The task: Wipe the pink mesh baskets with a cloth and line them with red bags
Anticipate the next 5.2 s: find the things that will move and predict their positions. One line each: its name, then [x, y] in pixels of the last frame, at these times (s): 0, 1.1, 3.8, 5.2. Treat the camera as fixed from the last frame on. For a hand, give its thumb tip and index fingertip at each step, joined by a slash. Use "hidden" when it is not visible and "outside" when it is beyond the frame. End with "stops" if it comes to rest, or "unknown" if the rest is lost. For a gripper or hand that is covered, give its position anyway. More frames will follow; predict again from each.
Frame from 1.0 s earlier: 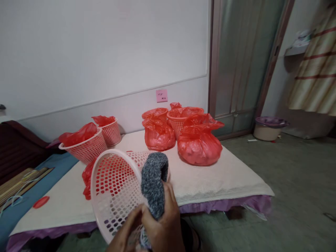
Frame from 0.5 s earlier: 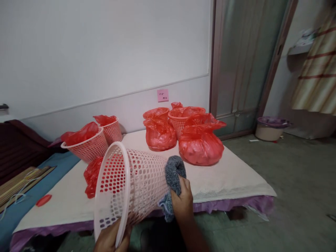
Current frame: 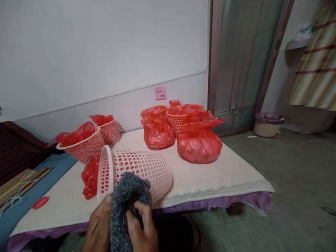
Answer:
pink mesh basket: [134, 173] [136, 173] [133, 178] [132, 160]
speckled blue-gray cloth: [126, 202] hidden hidden [161, 157]
left hand: [112, 201]/[117, 196] [121, 172]/[128, 167] [118, 170]/[129, 164] [125, 158]/[124, 160]

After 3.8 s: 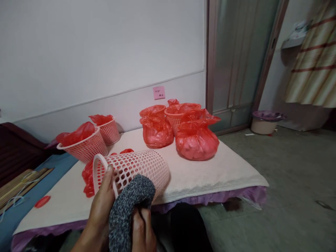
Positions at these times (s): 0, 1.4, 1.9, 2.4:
pink mesh basket: [132, 174] [132, 157] [135, 155] [137, 152]
speckled blue-gray cloth: hidden [160, 155] [135, 156] [162, 155]
left hand: [118, 166]/[128, 161] [124, 156]/[123, 158] unknown

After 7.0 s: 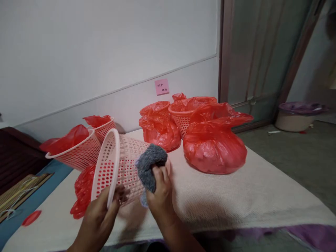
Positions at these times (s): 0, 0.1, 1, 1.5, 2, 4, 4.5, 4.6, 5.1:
pink mesh basket: [126, 168] [128, 171] [114, 190] [139, 158] [130, 158] [117, 171] [124, 168] [125, 169] [120, 177]
speckled blue-gray cloth: [149, 167] [162, 165] [157, 172] [137, 184] [137, 184] [132, 181] [109, 198] [106, 200] [135, 184]
left hand: [119, 196]/[122, 187] [116, 186]/[115, 180] [86, 181]/[88, 177] [121, 156]/[125, 155] [127, 154]/[130, 154] [113, 169]/[108, 170] [109, 156]/[110, 160] [110, 154]/[115, 160] [112, 157]/[116, 161]
right hand: [153, 179]/[153, 162] [162, 174]/[163, 158] [155, 184]/[157, 167] [133, 205]/[137, 181] [133, 204]/[137, 183] [138, 199]/[130, 187] [122, 218]/[115, 191] [109, 230]/[96, 198] [135, 198]/[137, 178]

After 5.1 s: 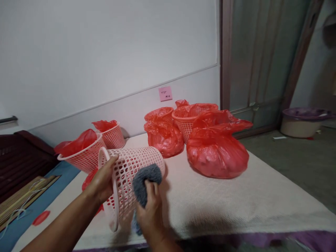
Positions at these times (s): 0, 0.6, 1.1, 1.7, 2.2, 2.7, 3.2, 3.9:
pink mesh basket: [130, 176] [128, 174] [126, 178] [125, 178] [132, 177] [127, 181] [123, 184] [126, 176]
speckled blue-gray cloth: [143, 185] [146, 186] [156, 185] [152, 181] [166, 179] [124, 204] [147, 193] [160, 184]
left hand: [123, 159]/[127, 162] [140, 164]/[144, 163] [130, 231]/[144, 209] [125, 187]/[125, 181] [130, 171]/[132, 176] unknown
right hand: [143, 198]/[144, 179] [141, 201]/[144, 179] [146, 190]/[155, 170] [150, 197]/[152, 177] [165, 181]/[167, 168] [123, 236]/[121, 210] [146, 196]/[151, 179] [151, 187]/[158, 170]

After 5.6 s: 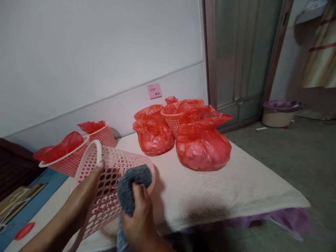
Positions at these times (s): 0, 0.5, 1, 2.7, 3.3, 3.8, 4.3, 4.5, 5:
pink mesh basket: [111, 183] [111, 183] [108, 180] [107, 190] [105, 188] [101, 193] [102, 188] [103, 186] [109, 181]
speckled blue-gray cloth: [129, 190] [144, 182] [130, 191] [144, 178] [120, 191] [120, 196] [123, 193] [138, 184] [147, 171]
left hand: [108, 162]/[117, 169] [123, 155]/[132, 162] [122, 156]/[135, 159] [105, 170]/[110, 175] [108, 163]/[117, 167] [108, 158]/[119, 160] unknown
right hand: [129, 208]/[129, 183] [142, 189]/[144, 171] [113, 211]/[134, 182] [145, 188]/[144, 170] [122, 217]/[119, 192] [115, 213]/[120, 188] [115, 216]/[122, 185] [130, 193]/[137, 170] [147, 177]/[149, 160]

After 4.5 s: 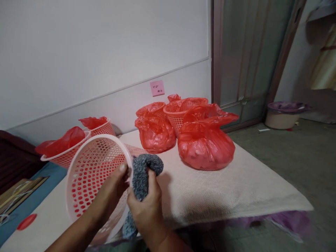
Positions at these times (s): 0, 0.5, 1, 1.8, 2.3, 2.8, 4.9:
pink mesh basket: [105, 182] [111, 177] [108, 176] [110, 176] [103, 185] [107, 178] [113, 177]
speckled blue-gray cloth: [140, 181] [149, 168] [119, 184] [117, 190] [127, 191] [139, 188] [131, 175]
left hand: [127, 166]/[137, 163] [111, 218]/[120, 204] [110, 193]/[108, 185] [110, 161]/[122, 165] [114, 155]/[125, 158] [133, 163]/[142, 162] [111, 154]/[123, 162]
right hand: [132, 190]/[139, 167] [150, 174]/[151, 158] [120, 210]/[120, 182] [117, 217]/[114, 192] [122, 205]/[126, 180] [128, 196]/[138, 170] [131, 199]/[130, 177]

